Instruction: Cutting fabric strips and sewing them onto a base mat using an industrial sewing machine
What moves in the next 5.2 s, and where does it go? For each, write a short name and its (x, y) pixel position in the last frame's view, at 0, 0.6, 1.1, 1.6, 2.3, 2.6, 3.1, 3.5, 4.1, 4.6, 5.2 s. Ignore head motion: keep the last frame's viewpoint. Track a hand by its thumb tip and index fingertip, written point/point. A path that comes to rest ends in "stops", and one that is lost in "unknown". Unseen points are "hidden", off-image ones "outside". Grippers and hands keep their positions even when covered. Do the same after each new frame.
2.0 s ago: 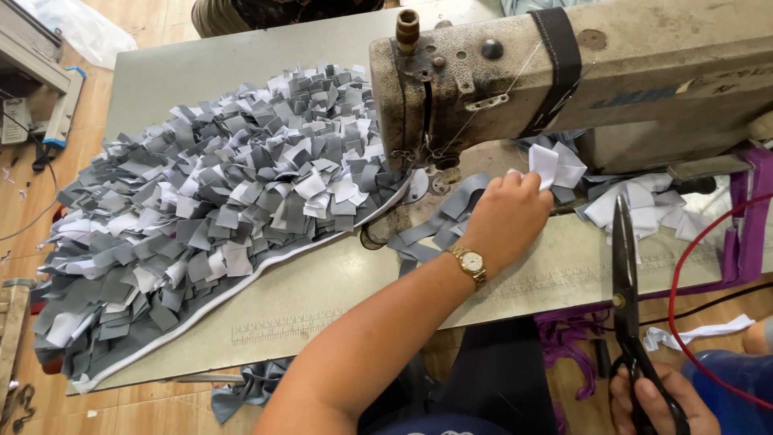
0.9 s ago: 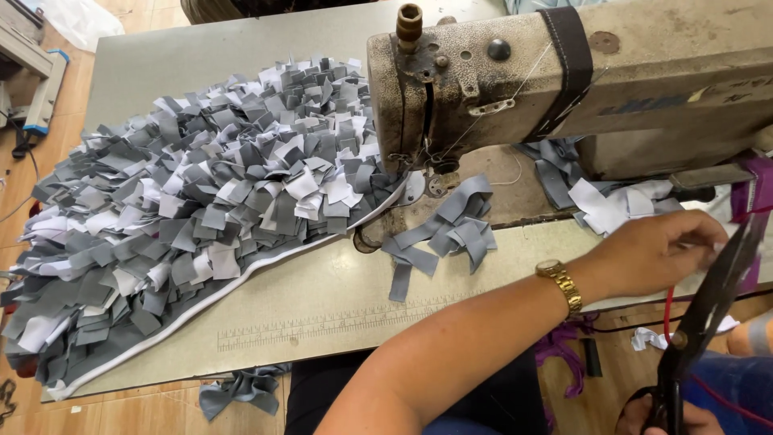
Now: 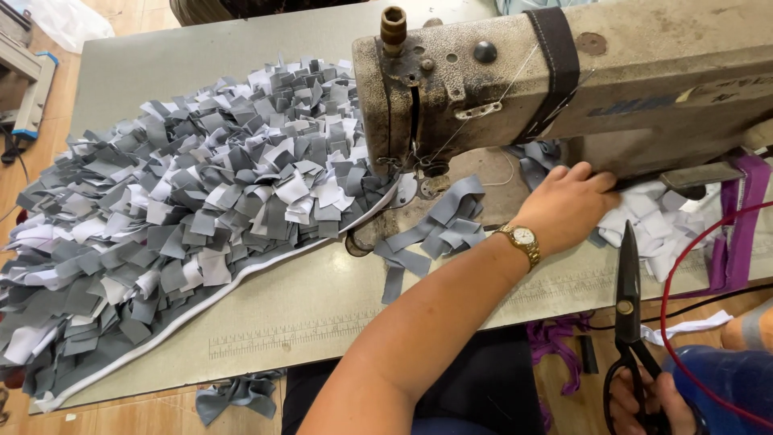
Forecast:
black tailor's scissors: (627, 308) (614, 305) (611, 305) (613, 303) (605, 303) (577, 294) (591, 300) (575, 308) (460, 321) (549, 259) (525, 301)
bunch of long grey fabric strips: (540, 163) (555, 152) (554, 181) (546, 167) (314, 299) (290, 280) (248, 296) stops
pile of short grey fabric pieces: (437, 227) (437, 227) (437, 227) (437, 227) (437, 227) (437, 227) (437, 227) (437, 227) (437, 227) (529, 181) (534, 178)
folded grey fabric strip: hidden hidden hidden hidden (517, 160) (517, 160) (517, 160) (509, 149) (315, 299) (386, 276) (330, 273)
left hand: (589, 211)/(614, 205) (553, 183)/(585, 172) (545, 143)/(545, 147) (521, 158)/(531, 165) (312, 298)/(311, 285) (296, 295)/(292, 266) (478, 236)/(514, 219) (506, 180)/(504, 188) (300, 317)/(313, 303) (372, 304)/(386, 278) (314, 279)/(308, 277)
right hand: (668, 374)/(620, 376) (650, 369)/(608, 370) (649, 370)/(607, 371) (645, 369)/(607, 372) (624, 380)/(602, 375) (602, 372)/(580, 363) (606, 378)/(588, 367) (598, 389)/(592, 374) (503, 386)/(510, 374) (568, 316)/(567, 321) (556, 363)/(552, 363)

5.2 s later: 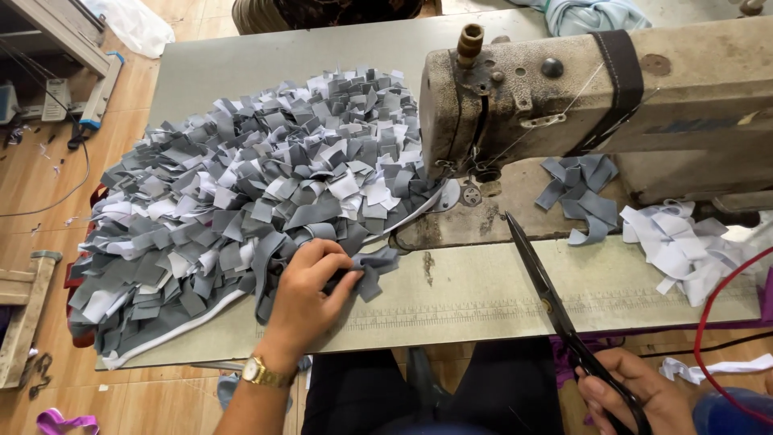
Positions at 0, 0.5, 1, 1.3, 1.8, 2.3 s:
black tailor's scissors: (557, 314) (572, 314) (577, 314) (588, 317) (556, 344) (558, 356)
folded grey fabric strip: (374, 266) (390, 250) (508, 264) (475, 275) (447, 287) (438, 286)
left hand: (357, 270)/(351, 269) (367, 252)/(365, 249) (515, 256)/(524, 240) (409, 286)/(433, 273) (376, 308)/(383, 290) (442, 333)/(453, 307)
right hand: (586, 379)/(582, 379) (606, 389)/(599, 383) (606, 390)/(599, 384) (616, 399)/(610, 388) (590, 433)/(591, 409) outside

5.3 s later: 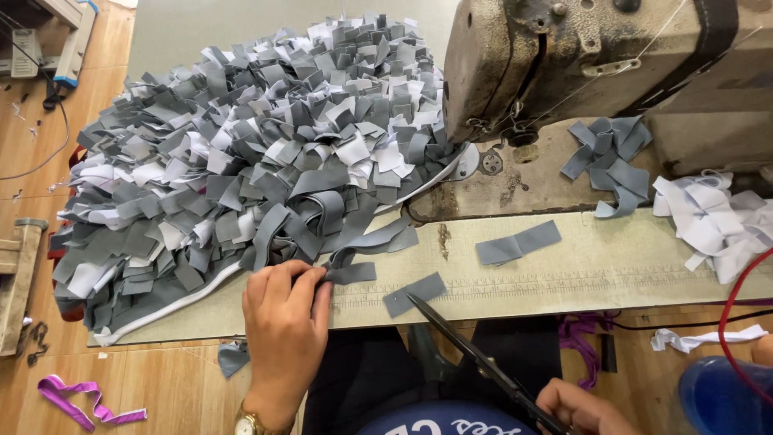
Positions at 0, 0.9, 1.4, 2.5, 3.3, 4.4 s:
black tailor's scissors: hidden (608, 283) (679, 320) (631, 324) (610, 292) (543, 333)
grey fabric strip: hidden hidden (319, 241) (636, 272) (452, 265) (433, 279)
short grey fabric piece: (518, 243) (597, 227) (603, 231) stops
left hand: (327, 282)/(320, 270) (334, 262)/(325, 261) (296, 232)/(307, 212) (625, 185)/(627, 213) (448, 326)/(460, 287) (405, 325)/(408, 302)

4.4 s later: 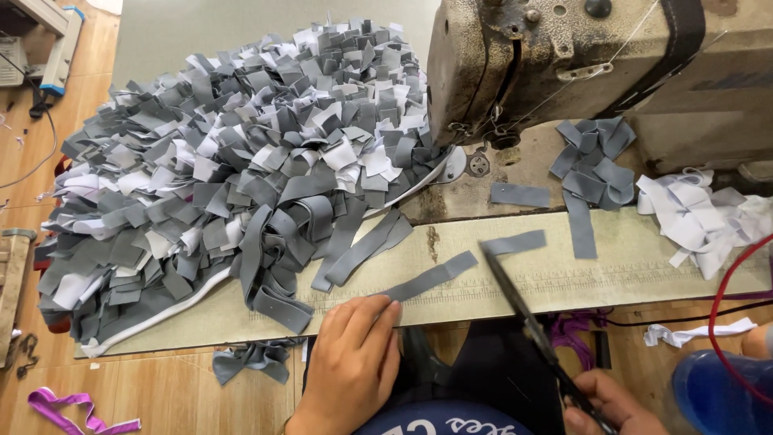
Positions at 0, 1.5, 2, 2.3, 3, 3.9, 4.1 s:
black tailor's scissors: (535, 332) hidden (566, 282) (597, 253) (579, 300) (557, 334) (530, 339)
grey fabric strip: (367, 245) (367, 245) (365, 257) (334, 285) (473, 267) (461, 252) (460, 253)
short grey fabric piece: (513, 244) (513, 244) (565, 228) hidden hidden hidden hidden
short grey fabric piece: hidden (416, 297) (507, 203) (527, 196) stops
left hand: (396, 329)/(398, 306) (361, 289)/(352, 269) (357, 278)/(345, 269) (347, 300)/(318, 297) (453, 295)/(471, 241) (422, 279)/(432, 267) (422, 279)/(433, 267)

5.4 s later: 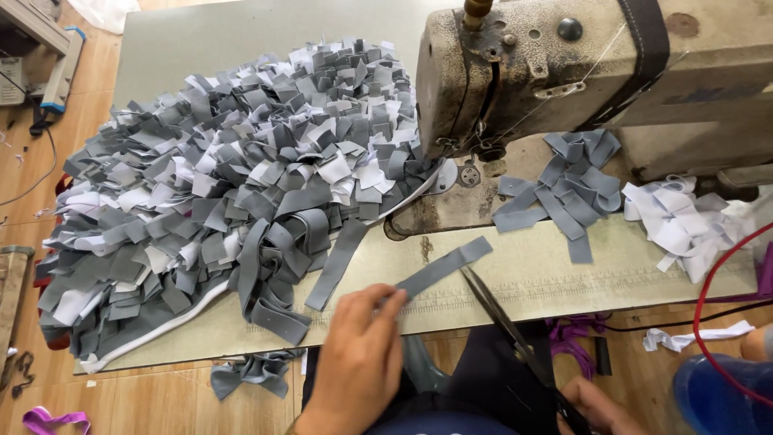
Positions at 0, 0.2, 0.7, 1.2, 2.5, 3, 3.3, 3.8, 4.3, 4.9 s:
black tailor's scissors: (522, 348) (505, 355) (490, 349) hidden (522, 336) (564, 333) (518, 343) (506, 334) (563, 316) (575, 318)
grey fabric strip: (336, 265) (336, 265) (336, 265) (337, 261) (446, 268) (451, 253) (449, 253) (425, 259) (465, 256) (419, 271)
left hand: (396, 320)/(401, 293) (381, 322)/(381, 302) (377, 328)/(384, 306) (326, 294)/(313, 286) (431, 293)/(429, 249) (412, 281)/(415, 271) (411, 283)/(417, 274) (388, 299)/(387, 280) (415, 342)/(414, 304) (418, 339)/(418, 310)
right hand: (551, 421)/(556, 421) (538, 418)/(538, 415) (526, 418)/(532, 411) unknown

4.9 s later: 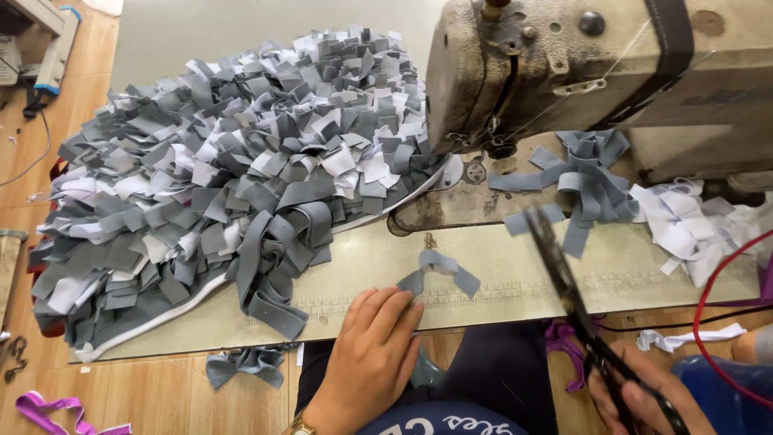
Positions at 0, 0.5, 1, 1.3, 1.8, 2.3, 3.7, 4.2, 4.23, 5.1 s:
black tailor's scissors: (576, 317) (565, 328) (526, 343) (503, 352) (508, 331) (573, 264) (532, 320) (542, 333) (533, 332) (544, 318)
grey fabric strip: (432, 268) (448, 273) (450, 276) (451, 273) hidden hidden hidden hidden hidden hidden
grey fabric strip: hidden hidden (276, 317) (276, 317) (276, 317) (297, 315) (443, 260) (447, 261) (446, 262) (408, 272)
short grey fabric piece: (533, 219) (533, 219) (533, 219) (533, 219) (533, 219) (551, 203) hidden hidden hidden hidden
short grey fabric piece: hidden hidden hidden hidden (449, 265) (513, 199) stops
left hand: (420, 335)/(421, 306) (414, 340)/(420, 310) (415, 345)/(421, 319) (413, 343)/(420, 318) (346, 320)/(367, 295) (303, 300)/(287, 299) (393, 290)/(390, 261) (448, 325)/(436, 273) (449, 325)/(436, 273) (374, 331)/(370, 297)
right hand: (624, 380)/(591, 358) (598, 413)/(595, 398) unknown

